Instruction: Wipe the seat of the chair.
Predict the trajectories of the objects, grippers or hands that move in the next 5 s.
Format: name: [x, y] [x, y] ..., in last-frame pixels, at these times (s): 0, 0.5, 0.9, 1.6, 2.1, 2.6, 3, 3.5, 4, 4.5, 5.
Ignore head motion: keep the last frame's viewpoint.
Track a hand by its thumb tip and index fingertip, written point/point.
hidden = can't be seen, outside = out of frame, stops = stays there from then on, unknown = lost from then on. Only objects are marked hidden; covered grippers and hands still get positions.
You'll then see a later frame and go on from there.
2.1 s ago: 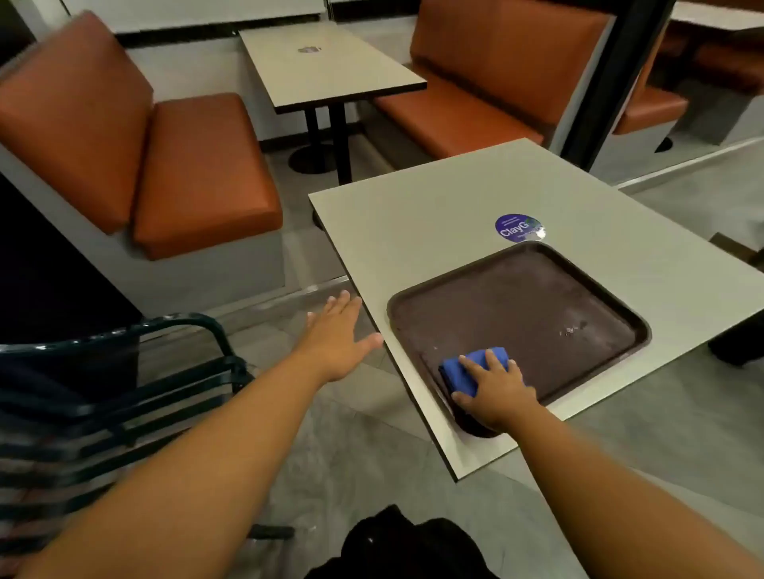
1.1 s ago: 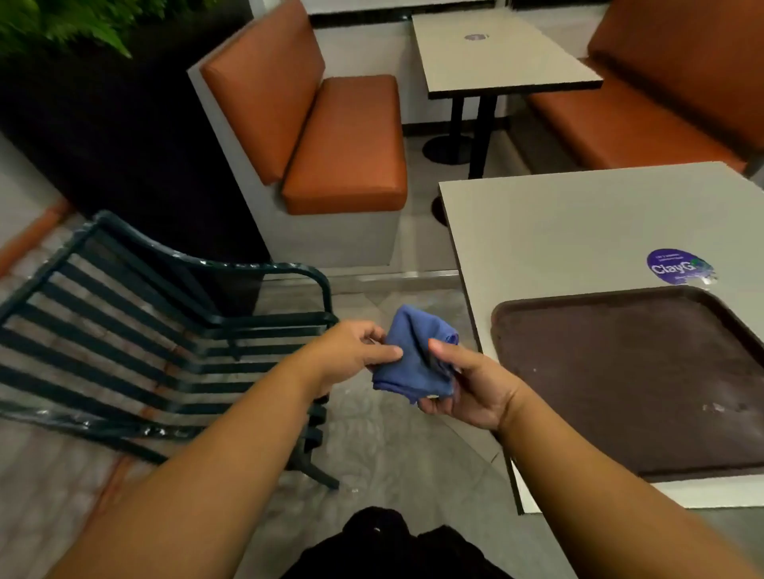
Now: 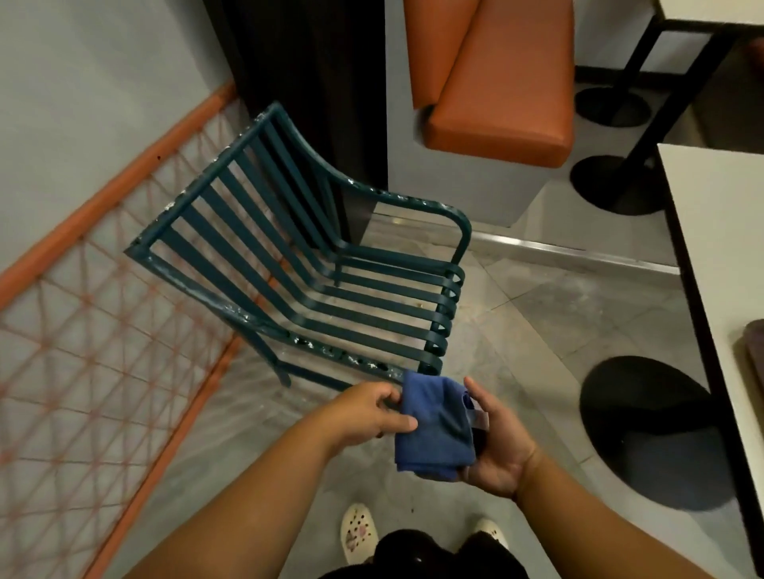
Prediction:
blue cleaning cloth: [436, 425] [443, 423] [446, 406] [428, 396] [422, 379] [423, 385] [422, 383] [420, 378] [418, 383] [413, 382] [405, 381]
left hand: [415, 422]/[412, 413] [397, 375]/[397, 344] [399, 376]/[406, 348] [395, 378]/[403, 356] [395, 371]/[396, 365] stops
right hand: [454, 378]/[414, 397] [452, 412]/[448, 403] [452, 394]/[453, 389] [433, 385]/[427, 383] [414, 382]/[424, 368] [415, 390]/[427, 379] [414, 386]/[427, 373] [401, 386]/[412, 364] [400, 397]/[412, 374] [406, 388]/[422, 365] [400, 392]/[410, 363]

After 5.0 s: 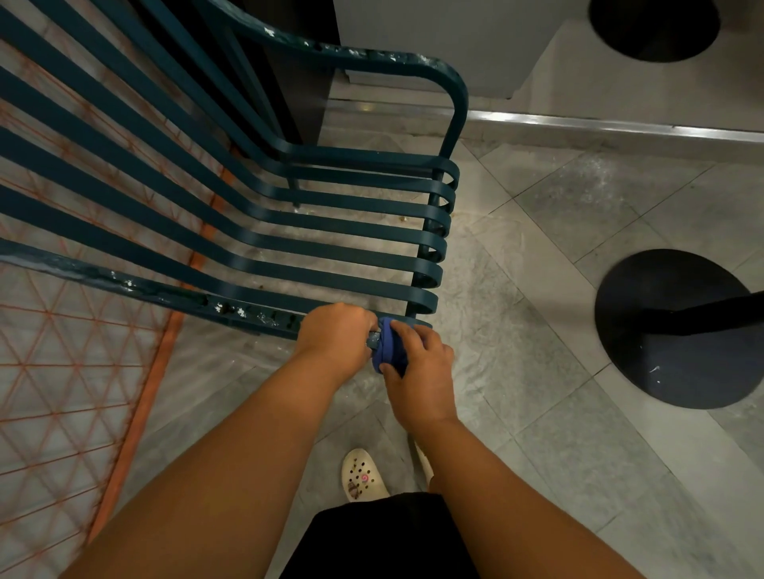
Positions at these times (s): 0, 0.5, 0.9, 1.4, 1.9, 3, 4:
blue cleaning cloth: [390, 345] [408, 352] [387, 338] [375, 332] [365, 324] [333, 326] [317, 321]
left hand: [368, 336]/[372, 322] [367, 338]/[373, 322] [349, 360]/[341, 292] [325, 357]/[300, 293] [307, 368]/[255, 321] [297, 366]/[262, 320] [251, 328]/[248, 320]
right hand: [386, 363]/[395, 319] [404, 368]/[405, 327] [378, 356]/[380, 316] [365, 372]/[352, 334] [350, 349]/[353, 309] [345, 349]/[337, 314] [326, 362]/[303, 333]

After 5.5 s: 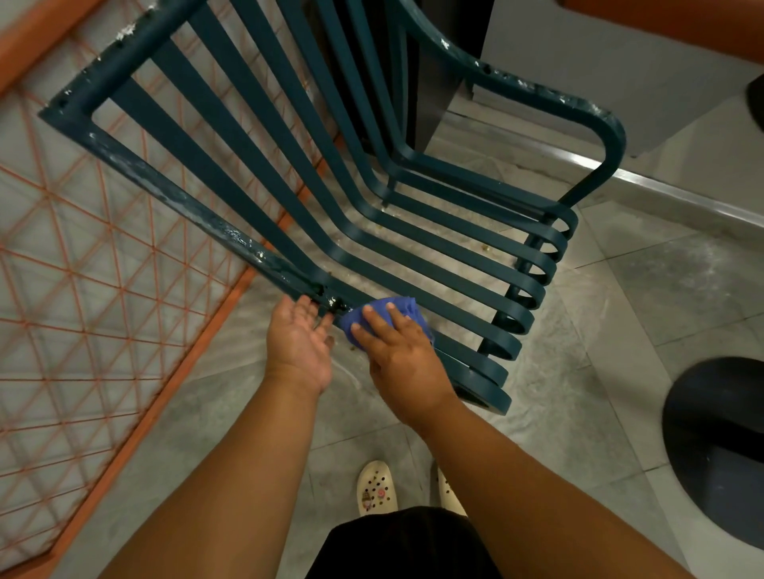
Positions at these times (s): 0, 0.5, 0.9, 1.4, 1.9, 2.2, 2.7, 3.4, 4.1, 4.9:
blue cleaning cloth: [384, 321] [378, 323] [374, 326] [382, 322] [357, 311] [355, 310] [354, 307] [340, 300] [302, 282] [293, 278]
left hand: [292, 295]/[311, 294] [294, 301]/[312, 296] [366, 311]/[371, 321] [407, 339]/[415, 320] [377, 351]/[396, 317] [375, 336]/[382, 311] [352, 336]/[361, 308] [341, 339]/[346, 302] [306, 309]/[311, 280] [292, 314]/[305, 279]
right hand: [377, 368]/[362, 329] [380, 369]/[360, 336] [380, 347]/[377, 295] [435, 334]/[443, 305] [426, 322]/[438, 292] [413, 318]/[424, 291] [410, 318]/[419, 297] [408, 317]/[417, 294] [372, 303]/[380, 276] [344, 293]/[352, 264]

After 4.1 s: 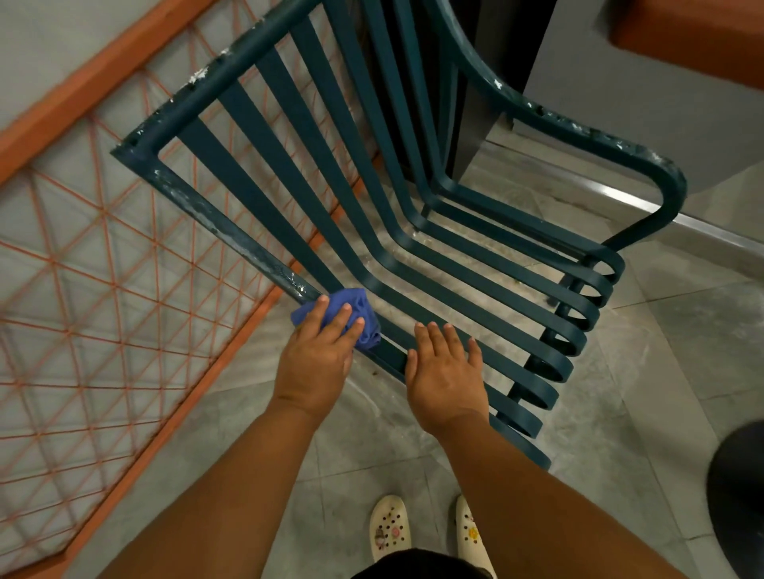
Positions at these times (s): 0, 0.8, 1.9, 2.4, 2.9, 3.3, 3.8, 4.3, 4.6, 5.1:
blue cleaning cloth: [340, 318] [332, 312] [347, 317] [331, 308] [299, 285] [306, 284] [275, 268] [256, 256] stops
left hand: [342, 346]/[350, 316] [327, 348]/[344, 315] [328, 348]/[354, 321] [310, 345]/[338, 313] [293, 319]/[320, 272] [280, 330]/[308, 287] [258, 314]/[283, 268] [253, 303]/[272, 258] [253, 288]/[269, 247] [255, 272]/[273, 249]
right hand: [412, 348]/[421, 319] [384, 336]/[393, 303] [381, 332]/[391, 306] [382, 334]/[390, 309] [381, 334]/[390, 311] [382, 330]/[390, 307] [375, 328]/[383, 311] [320, 312]/[339, 287] [321, 313]/[339, 295] [319, 312]/[338, 299]

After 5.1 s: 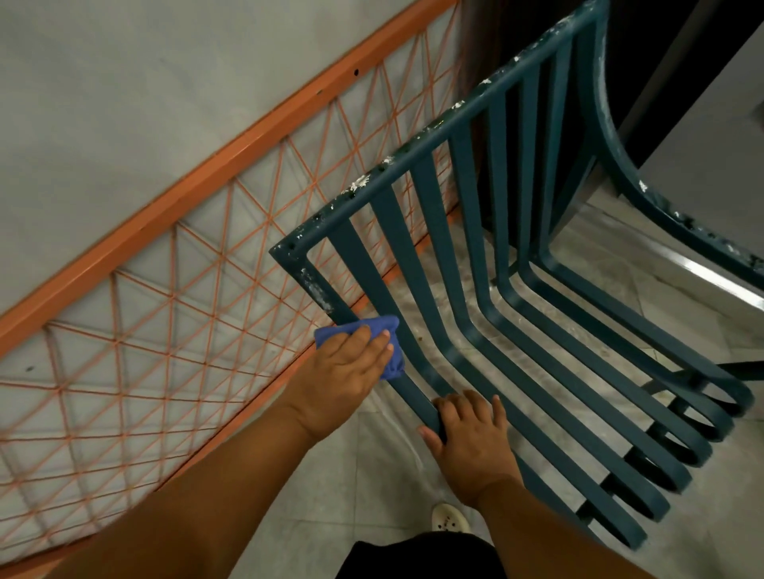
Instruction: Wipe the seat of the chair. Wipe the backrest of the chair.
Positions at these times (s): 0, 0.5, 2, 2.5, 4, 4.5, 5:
blue cleaning cloth: [362, 344] [350, 329] [307, 286] [332, 310] [292, 245] [279, 229] [293, 200]
left hand: [362, 365]/[382, 342] [345, 344]/[366, 324] [311, 293]/[326, 278] [329, 324]/[349, 306] [251, 218]/[252, 195] [167, 216]/[198, 207] [183, 220]/[201, 195]
right hand: [421, 424]/[431, 395] [420, 424]/[430, 394] [420, 424]/[432, 393] [365, 363]/[381, 328] [269, 275]/[296, 237] [249, 279]/[247, 235] [279, 216]/[293, 193]

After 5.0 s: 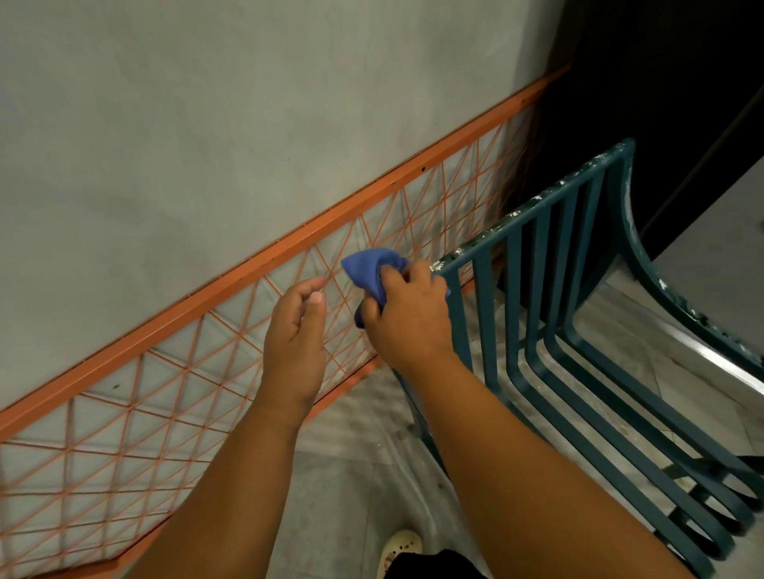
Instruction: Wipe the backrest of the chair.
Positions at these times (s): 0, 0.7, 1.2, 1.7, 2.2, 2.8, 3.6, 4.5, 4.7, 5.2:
blue cleaning cloth: [384, 279] [384, 285] [447, 326] [421, 272] [414, 272] [433, 255] [457, 239] [444, 253] [440, 256] [448, 251]
left hand: [314, 293]/[325, 273] [336, 287]/[350, 278] [347, 287]/[360, 278] [352, 279]/[362, 269] [346, 282]/[356, 272] [372, 291]/[373, 280] [410, 275]/[409, 272] [405, 274]/[404, 286] stops
right hand: [374, 292]/[383, 272] [373, 303]/[379, 279] [444, 311]/[450, 296] [399, 274]/[417, 257] [372, 296]/[380, 265] [432, 287]/[415, 263] [456, 285]/[444, 255] [420, 300]/[415, 279] [424, 306]/[422, 274] [448, 296]/[434, 263]

